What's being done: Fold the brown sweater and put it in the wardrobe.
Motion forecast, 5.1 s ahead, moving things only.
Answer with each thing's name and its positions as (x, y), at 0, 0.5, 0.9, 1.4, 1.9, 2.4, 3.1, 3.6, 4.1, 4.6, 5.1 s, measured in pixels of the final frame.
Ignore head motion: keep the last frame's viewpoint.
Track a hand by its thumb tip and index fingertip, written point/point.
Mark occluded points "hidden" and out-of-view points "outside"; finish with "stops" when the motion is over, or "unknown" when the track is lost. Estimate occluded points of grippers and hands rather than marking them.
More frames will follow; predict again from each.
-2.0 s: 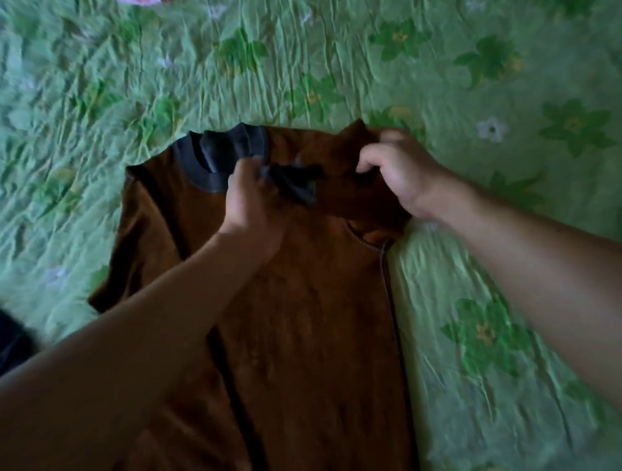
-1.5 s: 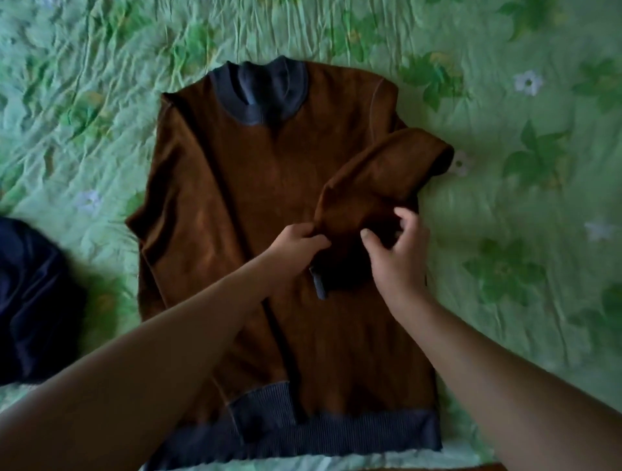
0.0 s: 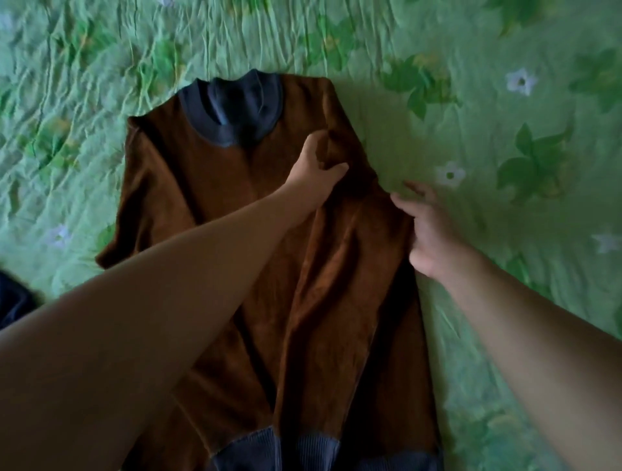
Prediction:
brown sweater: (272, 291) (278, 273) (268, 271) (266, 265) (272, 259) (278, 267) (278, 267) (278, 267) (266, 242) (273, 212) (267, 201)
left hand: (346, 166)/(325, 136) (335, 126)/(345, 102) (294, 154)/(285, 117) (171, 160)/(155, 138) (118, 149)/(112, 150) (178, 165)/(149, 141) (253, 448)/(253, 392) outside/(245, 446) (164, 432)/(211, 402) (185, 226)/(175, 185) (218, 332)/(218, 300)
right hand: (386, 196)/(399, 179) (404, 207)/(403, 201) (319, 182)/(330, 139) (312, 104)/(320, 78) (336, 74)/(376, 66) (312, 145)/(337, 110) (313, 452)/(295, 398) outside/(293, 436) (346, 419)/(311, 404) (295, 199)/(288, 166) (334, 292)/(319, 280)

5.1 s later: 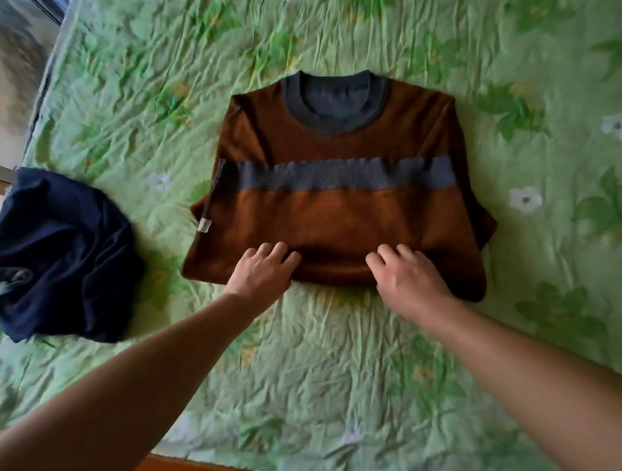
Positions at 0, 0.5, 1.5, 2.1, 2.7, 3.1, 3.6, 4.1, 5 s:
brown sweater: (338, 189) (341, 278) (338, 288) (339, 254) (338, 250) (334, 256) (314, 264) (365, 264) (413, 257)
left hand: (280, 292)/(286, 264) (301, 372)/(295, 340) (301, 273)/(306, 264) (295, 182)/(291, 145) (265, 216)/(247, 187) (232, 229)/(224, 213) (214, 299)/(204, 288) (298, 306)/(283, 288) (380, 322)/(337, 298)
right hand: (394, 281)/(382, 267) (358, 394)/(371, 371) (377, 270)/(374, 268) (387, 182)/(403, 145) (375, 245)/(382, 206) (319, 243)/(311, 215) (241, 214)/(228, 211) (316, 189)/(298, 197) (412, 196)/(420, 154)

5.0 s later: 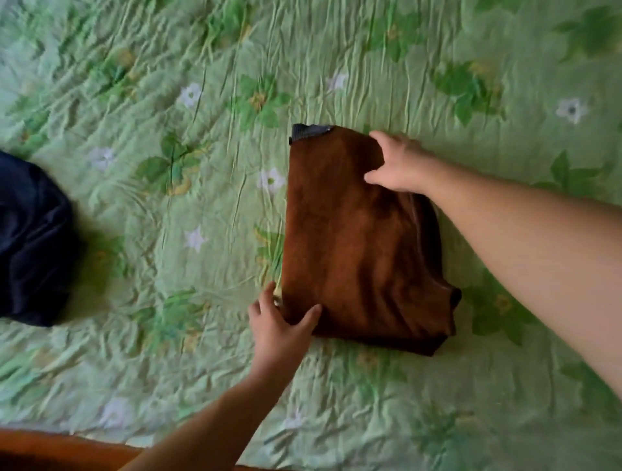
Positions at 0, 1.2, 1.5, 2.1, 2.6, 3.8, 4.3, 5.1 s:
brown sweater: (362, 241) (297, 231) (297, 231) (296, 238) (293, 271) hidden hidden hidden
left hand: (321, 306)/(282, 282) (242, 232)/(226, 199) (240, 229)/(223, 196) (222, 258)/(219, 207) (121, 224)/(169, 116) unknown
right hand: (363, 178)/(375, 135) (296, 235)/(303, 192) (304, 227)/(307, 193) (361, 233)/(352, 207) (479, 280)/(477, 194) unknown

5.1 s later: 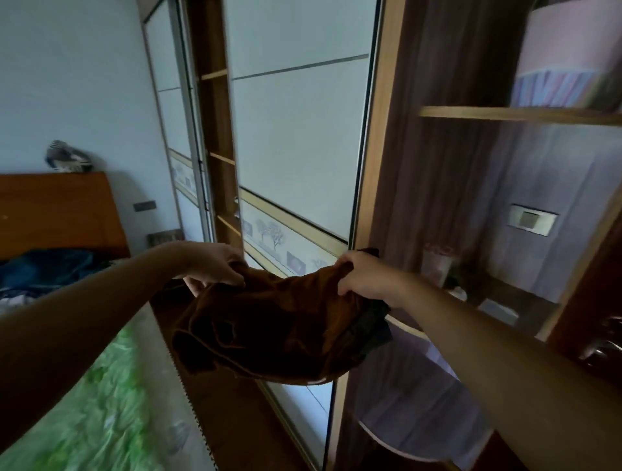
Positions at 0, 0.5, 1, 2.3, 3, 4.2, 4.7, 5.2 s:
brown sweater: (282, 325) (235, 285) (180, 236) (153, 164) (208, 135) (260, 128) (270, 140) (269, 142)
left hand: (243, 284)/(248, 273) (190, 263)/(192, 259) (148, 222)/(148, 219) (129, 150)/(131, 149) (205, 127)/(210, 125) (263, 122)/(267, 122) (280, 136)/(284, 131) (280, 138)/(284, 137)
right hand: (338, 290)/(332, 271) (270, 248)/(262, 237) (206, 212)/(202, 206) (173, 146)/(172, 144) (238, 129)/(238, 128) (288, 125)/(288, 121) (283, 135)/(297, 136) (284, 141)/(300, 141)

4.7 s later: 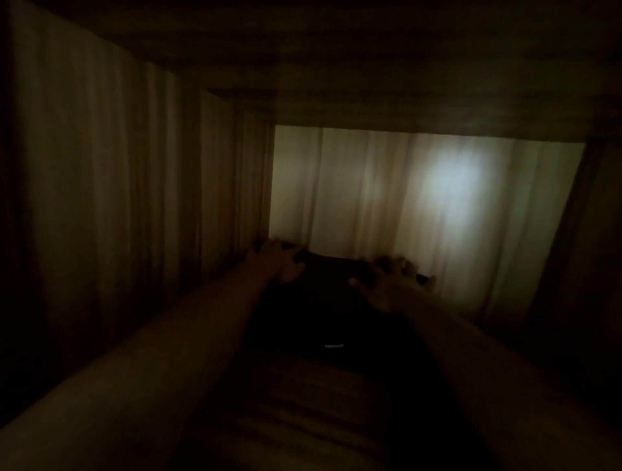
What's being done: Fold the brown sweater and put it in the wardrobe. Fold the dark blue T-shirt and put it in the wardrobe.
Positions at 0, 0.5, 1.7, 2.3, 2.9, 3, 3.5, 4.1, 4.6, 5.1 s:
brown sweater: (330, 301) (319, 306) (319, 306) (319, 306) hidden hidden hidden hidden hidden hidden
left hand: (305, 262)/(299, 241) (304, 267)/(294, 254) outside/(442, 394) unknown
right hand: (349, 269)/(364, 258) (346, 285)/(366, 270) outside unknown

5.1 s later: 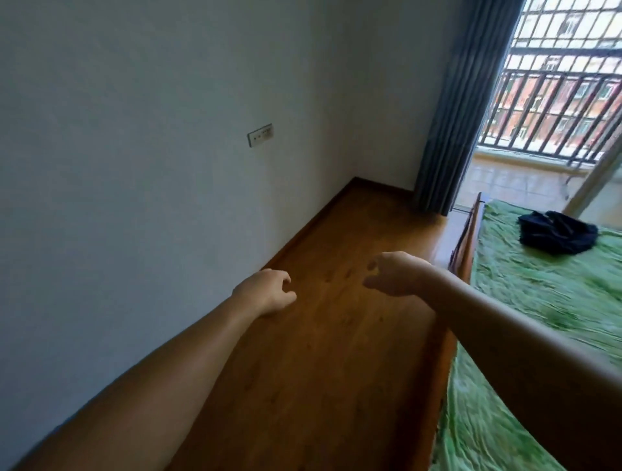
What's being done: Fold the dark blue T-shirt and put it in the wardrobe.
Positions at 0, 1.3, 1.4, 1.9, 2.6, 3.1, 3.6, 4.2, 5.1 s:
dark blue T-shirt: (557, 233) (557, 233) (557, 233) (557, 233) (557, 233) (562, 228) (560, 222) outside outside
left hand: (295, 290)/(289, 275) (461, 170)/(462, 168) (471, 166)/(472, 167) (495, 155)/(498, 158) (534, 179)/(540, 184) (542, 205)/(560, 210) (561, 202)/(564, 207) outside outside
right hand: (362, 277)/(368, 265) (506, 193)/(518, 197) (515, 192)/(526, 197) (533, 180)/(544, 188) (555, 206)/(559, 215) (541, 216)/(550, 220) (550, 209)/(551, 213) outside outside

